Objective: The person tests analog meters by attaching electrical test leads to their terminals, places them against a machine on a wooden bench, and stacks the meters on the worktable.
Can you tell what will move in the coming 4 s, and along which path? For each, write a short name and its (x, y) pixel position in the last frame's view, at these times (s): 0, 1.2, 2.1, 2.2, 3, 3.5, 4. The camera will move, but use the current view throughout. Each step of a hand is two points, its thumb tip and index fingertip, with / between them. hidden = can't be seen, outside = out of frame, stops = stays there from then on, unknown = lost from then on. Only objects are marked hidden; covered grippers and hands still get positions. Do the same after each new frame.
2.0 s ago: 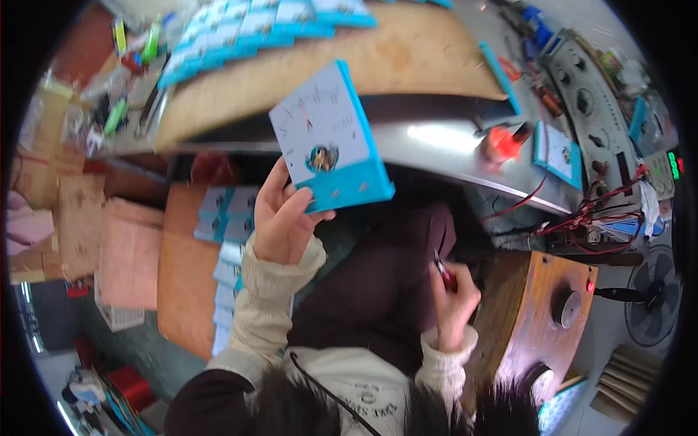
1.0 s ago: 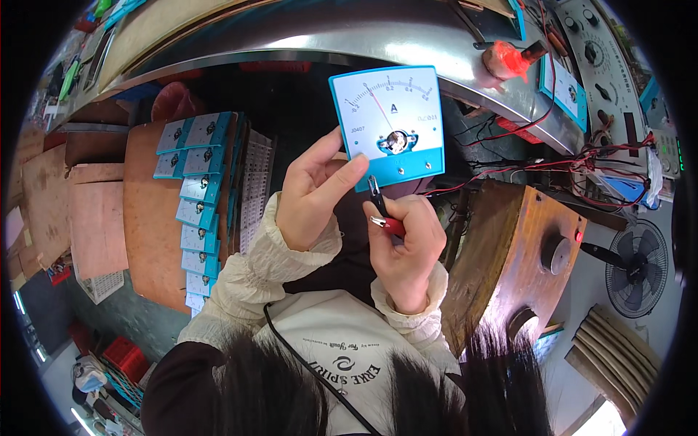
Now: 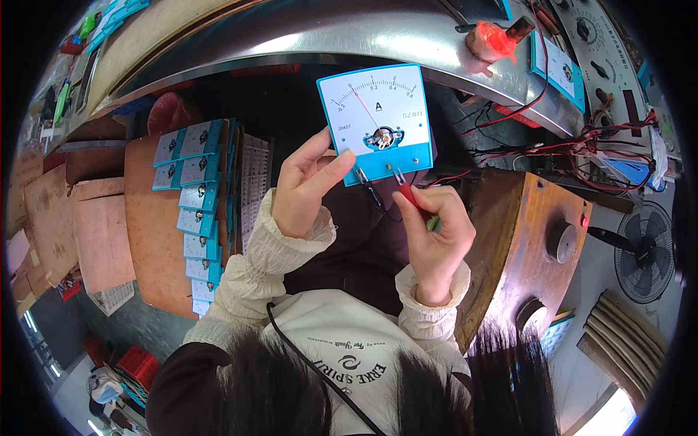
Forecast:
blue and white analog ammeter: (376, 122) (546, 321) (545, 319) (545, 320) (481, 194) (342, 135) (358, 143)
red alligator clip test lead: (407, 191) hidden hidden hidden hidden (354, 194) (367, 199)
black alligator clip test lead: (371, 192) hidden hidden hidden hidden (335, 202) (340, 207)
left hand: (351, 157)/(352, 121) (616, 365)/(555, 399) (586, 405)/(541, 433) (586, 403)/(542, 431) (400, 208)/(409, 173) (317, 167)/(309, 125) (328, 164)/(320, 126)
right hand: (402, 197)/(417, 197) (537, 308)/(545, 337) (533, 307)/(543, 335) (533, 307)/(543, 335) (439, 215)/(504, 212) (354, 204)/(362, 194) (369, 208)/(379, 199)

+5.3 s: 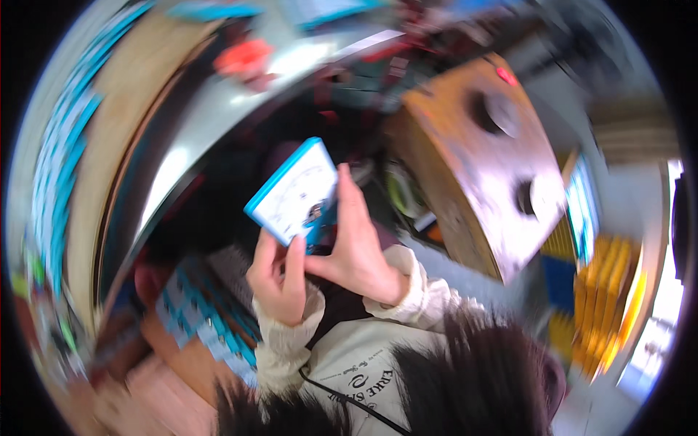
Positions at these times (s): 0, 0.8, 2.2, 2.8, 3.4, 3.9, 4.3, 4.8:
blue and white analog ammeter: (297, 198) (553, 184) (250, 221) (238, 224) (231, 229) (241, 212) (224, 224) (198, 349)
red alligator clip test lead: hidden hidden (308, 244) (299, 245) (289, 246) (322, 241) (329, 249) (343, 186)
black alligator clip test lead: hidden hidden (282, 265) (276, 265) (270, 267) (283, 256) (304, 247) (323, 184)
left hand: (297, 242)/(282, 209) (345, 239)/(338, 204) (249, 252)/(233, 225) (240, 257)/(224, 229) (237, 262)/(223, 235) (237, 247)/(226, 220) (238, 263)/(227, 255) (210, 349)/(208, 348)
right hand: (301, 258)/(350, 168) (534, 185)/(559, 191) (307, 253)/(307, 235) unknown

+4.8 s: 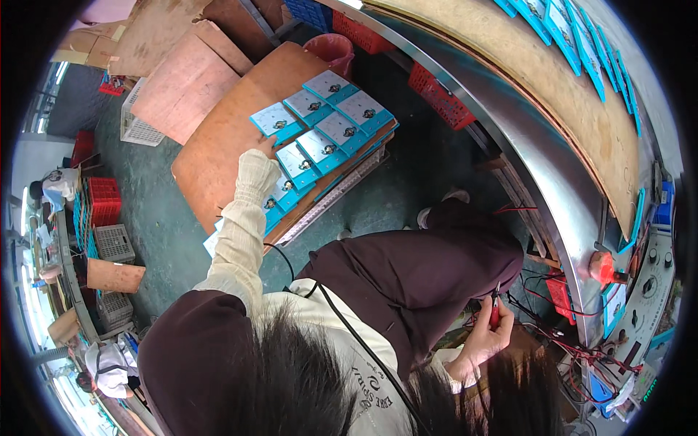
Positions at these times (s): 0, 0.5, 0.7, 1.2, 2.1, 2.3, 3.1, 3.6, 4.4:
blue and white analog ammeter: (277, 122) (303, 126) stops
blue and white analog ammeter: outside outside outside outside (516, 182) (515, 226) (520, 250) (517, 247) outside
red alligator clip test lead: (494, 315) hidden hidden hidden (489, 310) (480, 297) (503, 315) (497, 297) hidden
black alligator clip test lead: (495, 298) (502, 313) (504, 320) (511, 336) (488, 286) (480, 271) (489, 293) (489, 290) hidden
left hand: (274, 134)/(272, 130) (280, 99)/(268, 83) (291, 4)/outside outside (486, 191)/(487, 175) (497, 244)/(501, 209) (503, 261)/(509, 231) (501, 259)/(506, 229) (465, 325)/(489, 314)
right hand: (490, 304)/(493, 306) outside/(566, 419) outside (509, 339)/(504, 337) (476, 284)/(492, 289) (470, 277)/(482, 281) (494, 311)/(505, 320) (487, 293)/(506, 301) (474, 428)/outside

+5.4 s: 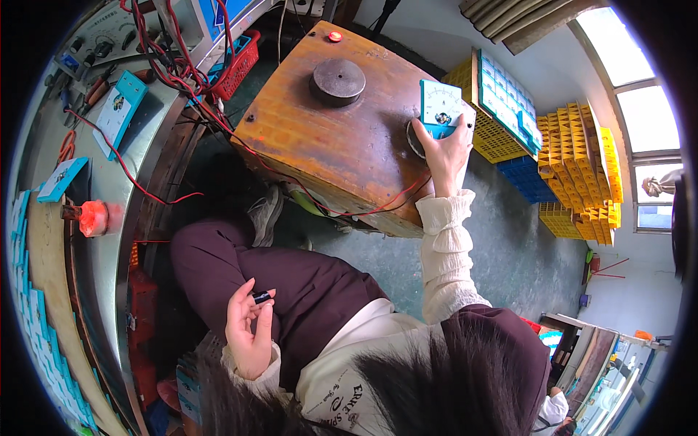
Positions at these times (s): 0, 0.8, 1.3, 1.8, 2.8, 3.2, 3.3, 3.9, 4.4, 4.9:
blue and white analog ammeter: (441, 109) (450, 100) (201, 274) (182, 311) (350, 63) (371, 43) (371, 40) (189, 316) (192, 309) (187, 309)
left hand: (267, 307)/(252, 282) (272, 304)/(256, 283) (202, 337)/(182, 324) (187, 362)/(173, 344) (222, 318)/(192, 294) (214, 319)/(193, 300) (215, 318)/(198, 299) (193, 366)/(175, 351) (193, 364)/(176, 347) (190, 354)/(177, 338)
right hand: (415, 123)/(466, 116) (423, 120)/(455, 104) (220, 330)/(180, 272) (219, 335)/(213, 327) (302, 111)/(351, 69) (332, 73)/(360, 60) (327, 73)/(354, 59) (216, 349)/(196, 309) (218, 339)/(209, 320) (220, 331)/(214, 316)

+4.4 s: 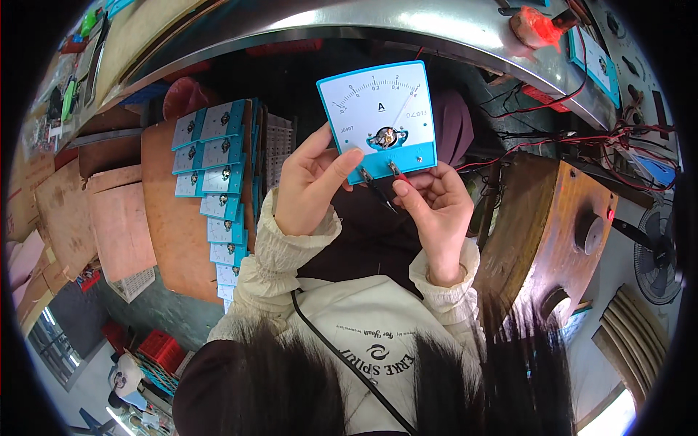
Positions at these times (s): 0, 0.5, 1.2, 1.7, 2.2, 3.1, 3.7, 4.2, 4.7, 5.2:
blue and white analog ammeter: (380, 121) (398, 117) (409, 121) (330, 105) (159, 230) (187, 210) stops
blue and white analog ammeter: outside outside outside outside outside outside (96, 53) (367, 56) (382, 84) (395, 91)
red alligator clip test lead: (400, 180) (416, 180) (425, 185) (461, 198) (426, 178) (430, 177) (448, 200) (438, 202) (427, 170) (426, 159)
black alligator clip test lead: (377, 191) (390, 187) (399, 188) (371, 171) (410, 169) (412, 165) (437, 187) (418, 175) (381, 168) (395, 168)
left hand: (357, 157)/(351, 117) (372, 151)/(364, 116) (381, 152)/(372, 113) (343, 149)/(336, 126) (181, 228)/(171, 224) (74, 78)/(88, 71) (96, 88)/(104, 73) (328, 96)/(326, 78) (349, 121)/(343, 100) (368, 125)/(359, 102)
right hand: (397, 184)/(412, 164) (408, 185)/(423, 173) (414, 192)/(430, 178) (439, 198)/(448, 189) (407, 177)/(413, 168) (416, 175)/(424, 164) (434, 193)/(445, 189) (401, 183)/(419, 176) (401, 180)/(433, 156) (414, 163)/(433, 158)

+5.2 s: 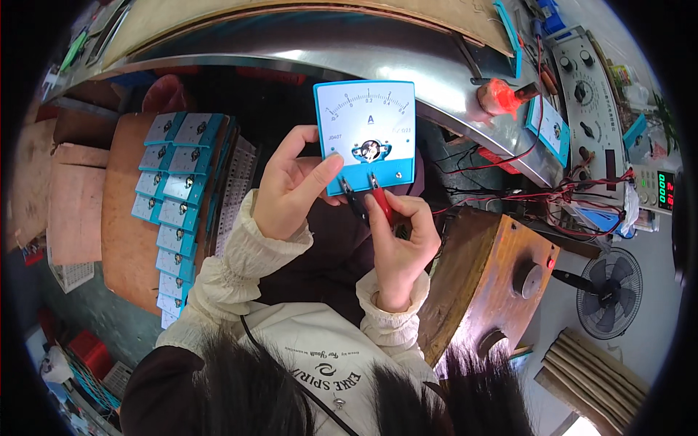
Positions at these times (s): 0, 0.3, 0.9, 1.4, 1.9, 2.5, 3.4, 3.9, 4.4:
blue and white analog ammeter: (366, 136) (386, 153) (514, 346) (507, 346) (507, 346) (539, 296) (385, 178) (351, 167) (359, 174)
red alligator clip test lead: (381, 199) (395, 213) hidden hidden hidden hidden (369, 225) (355, 223) (360, 229)
black alligator clip test lead: (353, 203) (369, 213) hidden hidden hidden hidden hidden (333, 225) (335, 227)
left hand: (339, 161)/(334, 141) (359, 179)/(355, 157) (386, 228)/(402, 208) (384, 241)/(397, 228) (389, 243)/(402, 229) (373, 229)/(389, 213) (356, 203)/(357, 167) (323, 186)/(323, 153) (331, 186)/(332, 157)
right hand: (370, 202)/(387, 200) (359, 213)/(444, 177) (505, 331)/(507, 357) (499, 333)/(501, 361) (499, 332)/(500, 361) (528, 287)/(532, 308) (347, 222)/(419, 192) (349, 231)/(356, 224) (353, 235)/(363, 226)

